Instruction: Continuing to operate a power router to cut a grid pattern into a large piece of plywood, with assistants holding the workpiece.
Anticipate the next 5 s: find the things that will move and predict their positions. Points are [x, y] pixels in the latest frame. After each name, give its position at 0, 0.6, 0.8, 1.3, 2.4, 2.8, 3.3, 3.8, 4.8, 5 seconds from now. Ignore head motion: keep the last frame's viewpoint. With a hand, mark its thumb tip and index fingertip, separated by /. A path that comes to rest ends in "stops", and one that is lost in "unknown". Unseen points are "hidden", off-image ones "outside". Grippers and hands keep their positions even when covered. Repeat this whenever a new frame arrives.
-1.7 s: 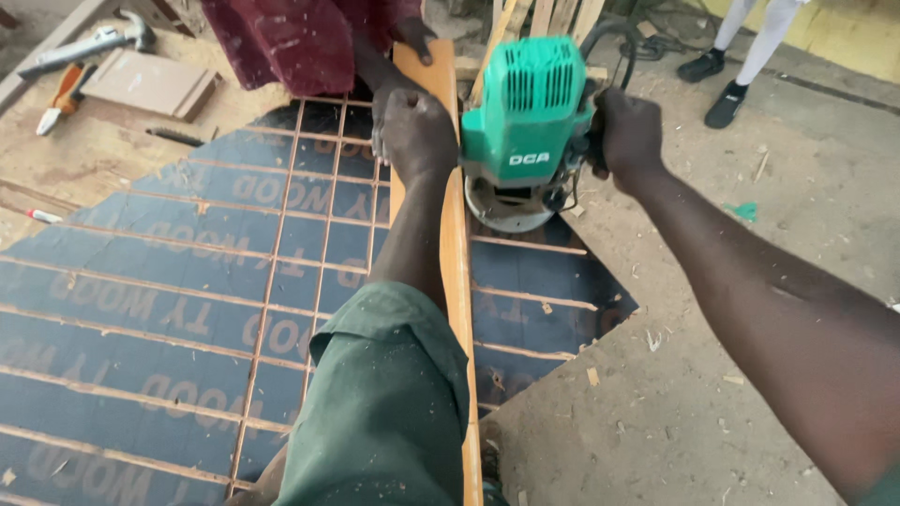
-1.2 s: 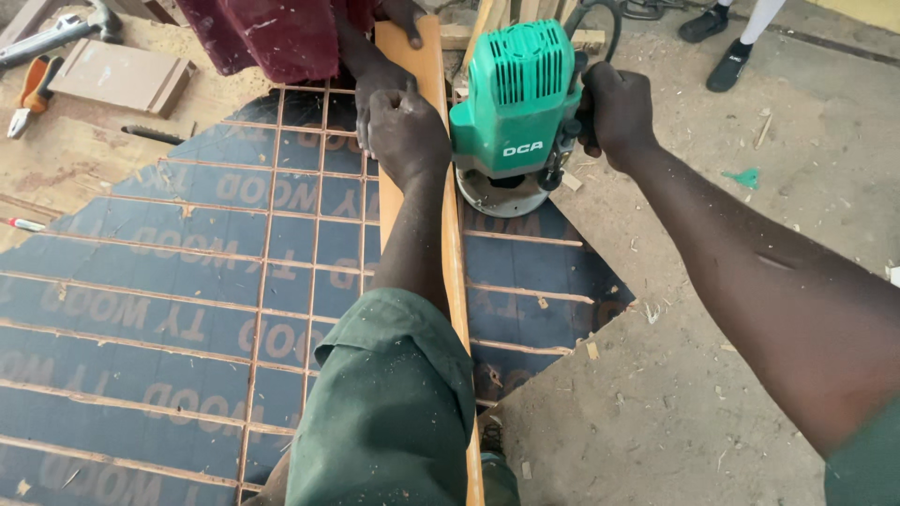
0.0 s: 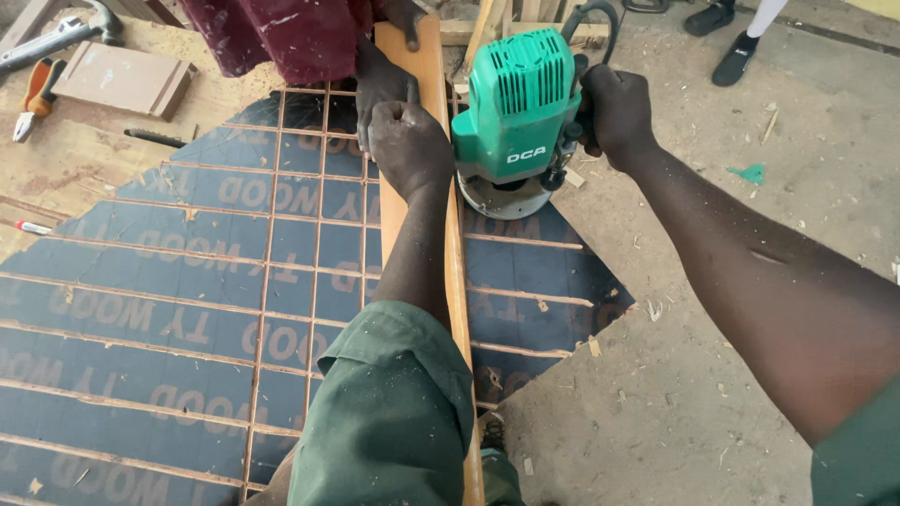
green DCA power router: [519, 126] [526, 131] [522, 125] [529, 168] [540, 336] [539, 344] [550, 322] [555, 373] [557, 420] [555, 408]
left hand: [405, 113]/[410, 112] [412, 116]/[419, 115] [407, 114]/[415, 112] [407, 139]/[409, 135] [410, 292]/[423, 288] [411, 295]/[415, 301] [420, 253]/[425, 300] [425, 311]/[430, 334] [428, 378]/[439, 398] [423, 364]/[440, 389]
right hand: [589, 71]/[590, 110] [597, 76]/[594, 115] [594, 73]/[597, 112] [614, 122]/[620, 155] [648, 310]/[654, 339] [650, 330]/[658, 362] [654, 275]/[647, 283] [665, 346]/[654, 374] [665, 372]/[655, 403] [661, 365]/[655, 396]

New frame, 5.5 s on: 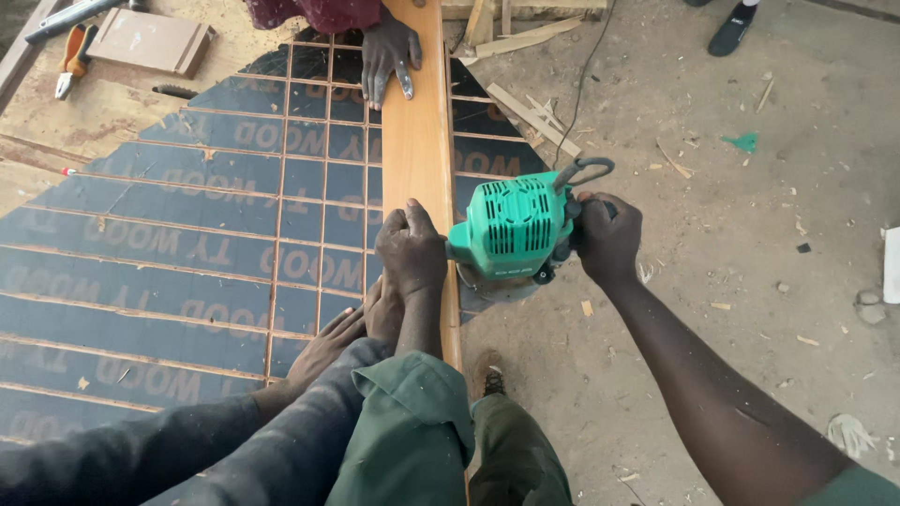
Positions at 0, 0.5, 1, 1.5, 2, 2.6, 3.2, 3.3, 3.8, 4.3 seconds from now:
green DCA power router: [510, 236] [496, 153] [496, 111] [490, 59] [486, 17] [504, 115] [524, 298] [521, 292] [519, 259] [508, 207]
left hand: [402, 202]/[420, 231] [394, 127]/[409, 156] [395, 85]/[407, 111] [392, 39]/[407, 58] outside/[404, 18] [397, 79]/[408, 104] [408, 259]/[416, 283] [412, 261]/[416, 276] [422, 233]/[421, 249] [401, 183]/[417, 208]
right hand: [591, 202]/[583, 222] [574, 109]/[570, 140] [572, 65]/[565, 98] [553, 19]/[561, 50] outside/[551, 7] [589, 75]/[583, 104] [617, 257]/[609, 283] [615, 256]/[607, 280] [599, 226]/[591, 242] [589, 172]/[587, 193]

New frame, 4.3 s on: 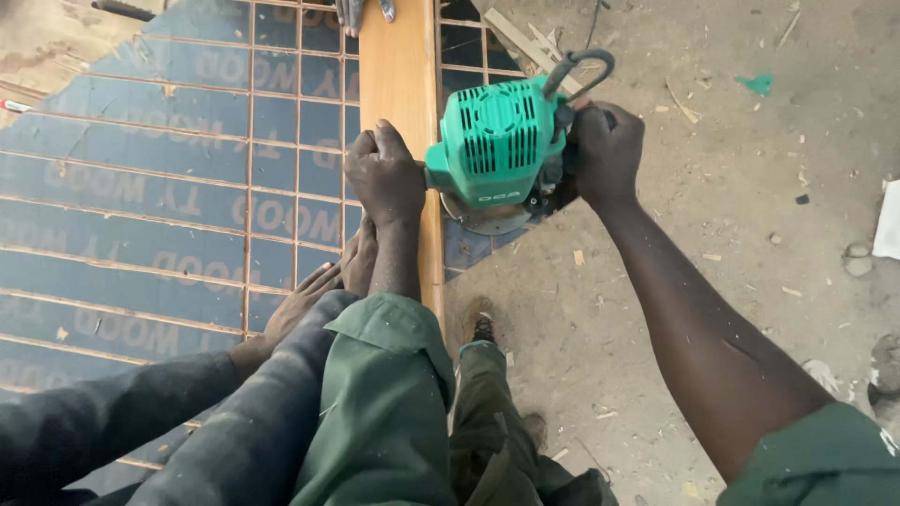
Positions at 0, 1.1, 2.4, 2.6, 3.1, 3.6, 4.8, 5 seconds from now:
green DCA power router: [495, 157] [496, 169] [490, 73] [486, 21] outside outside outside outside
left hand: [376, 127]/[394, 157] [378, 132]/[394, 164] [369, 36]/[392, 71] outside/[389, 19] outside outside [499, 202]/[525, 223] [498, 205]/[523, 225]
right hand: [587, 119]/[583, 143] [584, 129]/[572, 146] [582, 35]/[574, 61] outside/[571, 10] outside outside outside outside

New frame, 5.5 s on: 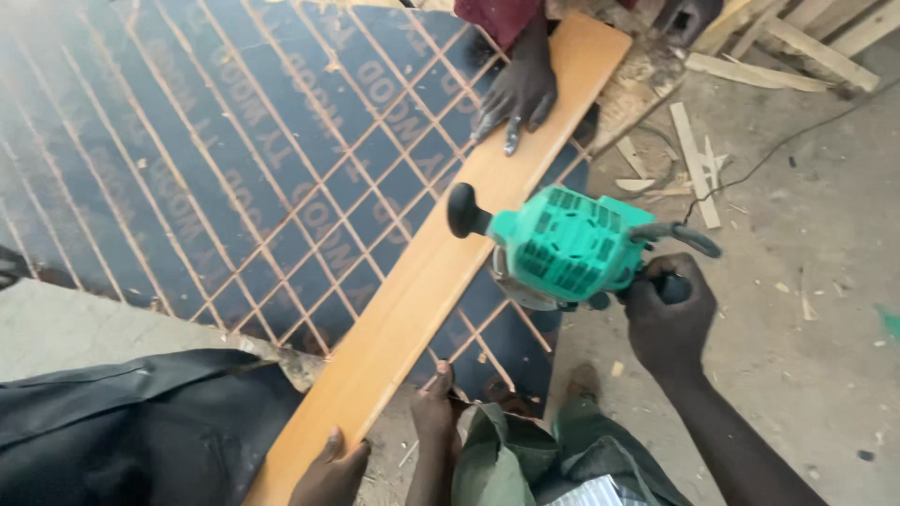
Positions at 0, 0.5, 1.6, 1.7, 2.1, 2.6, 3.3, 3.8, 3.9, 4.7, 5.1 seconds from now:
green DCA power router: [561, 253] [556, 255] [547, 414] [547, 407] [535, 402] [522, 400] [536, 363] [531, 367] [530, 369] [520, 379] [525, 374]
left hand: [446, 363]/[459, 394] [448, 349]/[436, 392] [490, 317]/[509, 304] [490, 319]/[509, 308] [476, 306]/[499, 302] [480, 301]/[473, 315] [478, 263]/[489, 266] [452, 281]/[473, 292] [449, 286]/[470, 296] [459, 291]/[478, 298] [466, 285]/[482, 284]
right hand: [644, 289]/[648, 283] [637, 280]/[639, 293] [647, 474]/[631, 471] [650, 462]/[639, 450] [632, 442]/[622, 444] [609, 441]/[589, 443] [613, 410]/[592, 407] [619, 398]/[602, 396] [618, 401]/[605, 392] [587, 406]/[572, 409] [587, 401]/[582, 415]

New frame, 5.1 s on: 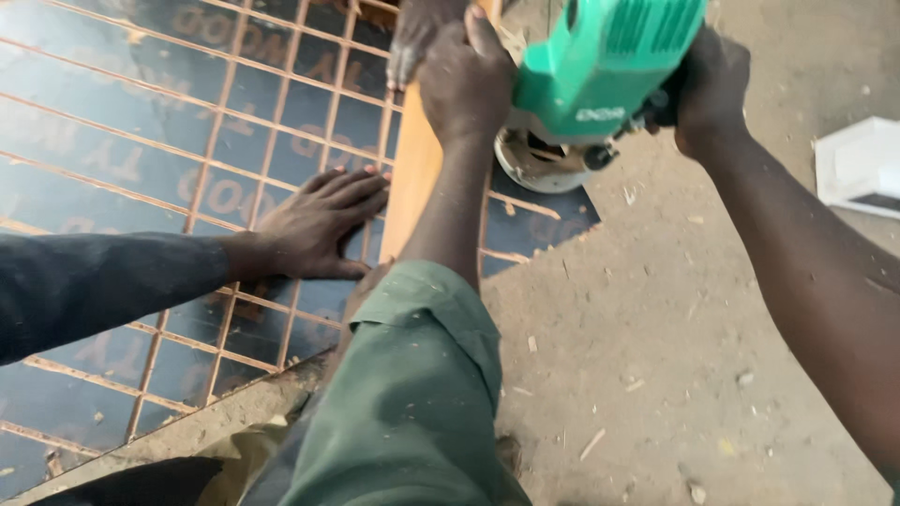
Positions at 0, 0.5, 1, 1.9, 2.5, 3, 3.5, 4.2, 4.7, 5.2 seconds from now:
green DCA power router: [591, 79] [579, 71] [584, 72] [582, 79] [582, 169] [565, 207] [570, 191] stops
left hand: [471, 11]/[477, 40] [461, 10]/[479, 43] [463, 8]/[482, 41] [466, 14]/[480, 47] [464, 98]/[466, 123] [367, 284]/[389, 209] [443, 125]/[456, 166] [445, 134]/[456, 169] [443, 132]/[448, 172] [442, 165]/[425, 170]
right hand: [676, 28]/[676, 62] [669, 30]/[647, 70] [665, 38]/[656, 71] [675, 40]/[657, 77] [680, 143]/[663, 185] [672, 184]/[653, 215] [662, 164]/[642, 198] [656, 165]/[651, 197] [661, 155]/[639, 197] [662, 172]/[648, 212]

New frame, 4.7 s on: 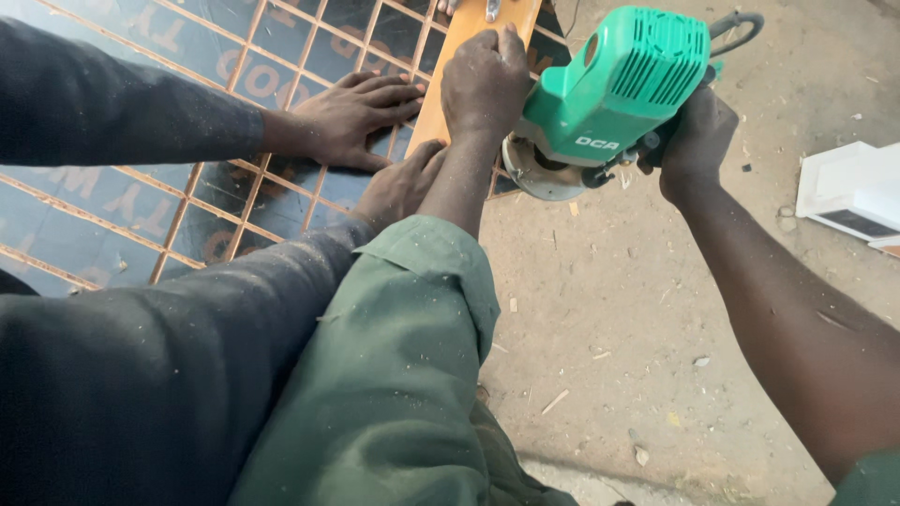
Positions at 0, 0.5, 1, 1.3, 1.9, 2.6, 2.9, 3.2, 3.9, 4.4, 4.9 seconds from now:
green DCA power router: [605, 104] [608, 108] [608, 109] [608, 108] [615, 99] [621, 133] [606, 141] [603, 144] [622, 90] [634, 31] outside
left hand: [507, 32]/[501, 76] [506, 55]/[480, 71] [513, 64]/[499, 95] [508, 49]/[494, 60] [524, 16]/[504, 71] [524, 36]/[519, 89] [516, 51]/[515, 98] [510, 63]/[506, 107] [523, 11]/[524, 61] outside/[529, 13] outside
right hand: [694, 76]/[666, 119] [690, 96]/[671, 133] [696, 96]/[680, 131] [700, 92]/[678, 124] [698, 82]/[695, 85] [717, 120]/[690, 143] [709, 131]/[690, 155] [693, 137]/[682, 162] [708, 74]/[693, 100] [715, 14]/[703, 43] outside

